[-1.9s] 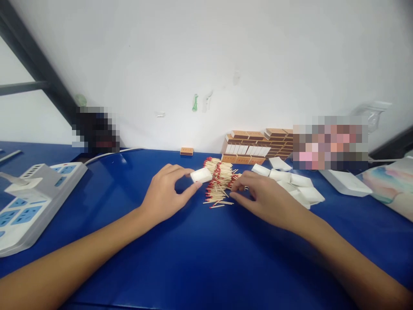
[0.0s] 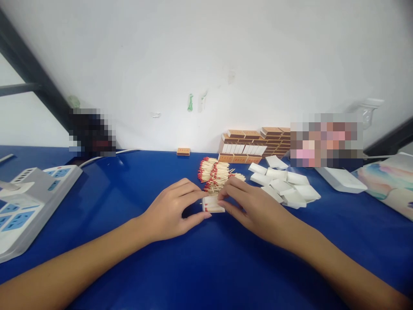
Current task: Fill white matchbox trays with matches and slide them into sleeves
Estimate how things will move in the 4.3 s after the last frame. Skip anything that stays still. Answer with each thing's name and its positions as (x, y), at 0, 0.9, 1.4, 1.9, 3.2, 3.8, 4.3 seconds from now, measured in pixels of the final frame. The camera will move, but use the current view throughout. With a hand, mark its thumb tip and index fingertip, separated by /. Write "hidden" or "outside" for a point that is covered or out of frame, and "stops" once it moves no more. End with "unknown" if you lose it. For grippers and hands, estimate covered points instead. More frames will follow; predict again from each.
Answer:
white matchbox tray: (214, 204) (204, 185) (204, 186) (204, 187) (213, 201) (207, 194) (208, 194)
few red-tipped matches: (212, 205) (204, 187) (204, 189) (205, 190) hidden hidden hidden
left hand: (209, 214)/(213, 197) (202, 193)/(200, 181) (202, 193)/(200, 183) (203, 195)/(201, 184) (209, 211)/(210, 195) (205, 200)/(204, 187) (206, 203)/(206, 189)
right hand: (223, 201)/(222, 202) (224, 207)/(223, 211) (226, 206)/(228, 212) (222, 206)/(224, 210) (223, 200)/(222, 203) (237, 186)/(241, 187) (236, 189)/(244, 193)

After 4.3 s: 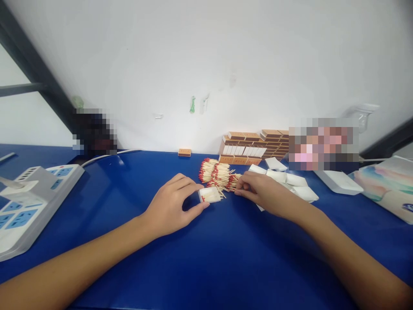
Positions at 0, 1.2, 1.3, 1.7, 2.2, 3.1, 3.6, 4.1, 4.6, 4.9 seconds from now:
white matchbox tray: (209, 195) (215, 208) (218, 211) (214, 200) (215, 202) (217, 209) stops
small bunch of red-tipped matches: (235, 189) (220, 203) (218, 208) (214, 200) (215, 201) hidden hidden hidden hidden hidden
left hand: (208, 203)/(207, 190) (213, 218)/(215, 201) (215, 221)/(216, 203) (212, 209)/(211, 194) (212, 211)/(211, 195) (214, 219)/(216, 201) stops
right hand: (237, 190)/(245, 194) (228, 203)/(232, 206) (224, 208)/(227, 210) (227, 200)/(228, 198) (226, 199)/(228, 203) (219, 208)/(225, 210) (221, 208)/(225, 212) (221, 209)/(228, 213) (221, 208)/(224, 210) (220, 209)/(224, 211)

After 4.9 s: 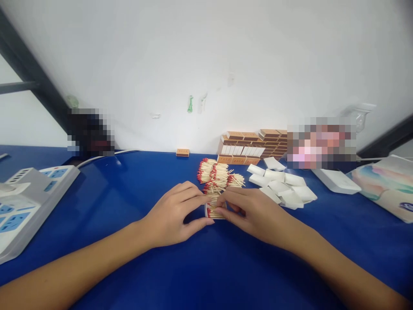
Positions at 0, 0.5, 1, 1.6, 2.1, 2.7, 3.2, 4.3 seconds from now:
white matchbox tray: (216, 211) (217, 210) (216, 208) (215, 208) (213, 203) stops
left hand: (213, 222)/(215, 202) (213, 220)/(216, 201) (212, 219)/(215, 200) (212, 219)/(215, 200) (211, 214)/(212, 197) stops
right hand: (219, 210)/(223, 212) (220, 208)/(224, 212) (222, 206)/(218, 208) (221, 208)/(215, 211) (236, 188)/(233, 191) (239, 191)/(244, 192) (237, 189)/(243, 194) (237, 189)/(243, 195)

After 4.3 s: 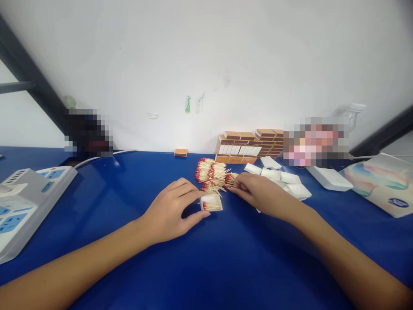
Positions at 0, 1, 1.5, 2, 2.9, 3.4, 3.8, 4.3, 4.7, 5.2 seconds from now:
small bunch of red-tipped matches: (231, 184) (231, 185) (232, 186) (232, 182) (231, 184) (231, 184) (219, 193) (212, 206) (212, 203) (212, 201)
right hand: (234, 188)/(240, 193) (236, 189)/(240, 194) (237, 190)/(241, 195) (235, 186)/(243, 190) (232, 187)/(242, 193) (232, 188)/(240, 194) (224, 197)/(229, 201) (218, 206)/(222, 209) (218, 204)/(218, 204) (221, 199)/(220, 201)

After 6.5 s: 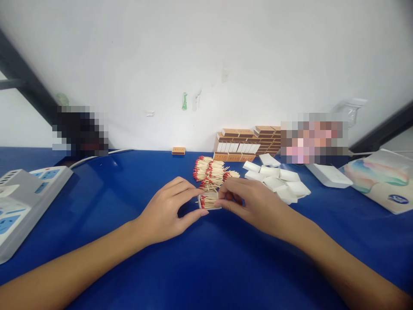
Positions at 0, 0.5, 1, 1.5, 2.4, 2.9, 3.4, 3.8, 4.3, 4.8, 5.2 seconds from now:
right hand: (220, 201)/(224, 203) (218, 201)/(222, 205) (218, 202)/(219, 205) (221, 197)/(223, 201) (236, 178)/(239, 184) (237, 186)/(242, 192) (218, 203)/(220, 204) (221, 202)/(225, 204) (220, 200)/(221, 204) (219, 202)/(221, 206) (222, 193)/(220, 196)

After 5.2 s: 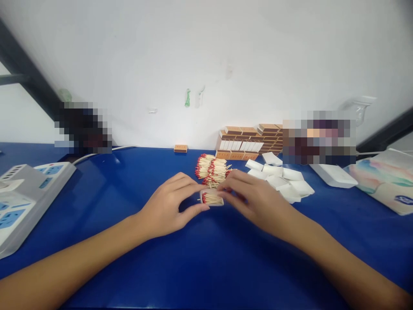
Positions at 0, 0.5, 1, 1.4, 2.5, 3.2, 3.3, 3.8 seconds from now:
white matchbox tray: (212, 198) (203, 180) (203, 178) (203, 180) (210, 190) (211, 193) (211, 195) (202, 180)
left hand: (207, 204)/(209, 188) (200, 190)/(199, 175) (200, 188)/(199, 174) (200, 189)/(198, 175) (207, 200)/(206, 183) (207, 204)/(208, 186) (208, 206)/(208, 188) (199, 187)/(198, 175)
right hand: (225, 191)/(222, 193) (216, 199)/(212, 200) (208, 206)/(207, 207) (212, 206)/(215, 210) (217, 183)/(216, 183) (220, 188)/(219, 192) (218, 191)/(217, 195) (214, 201)/(209, 200)

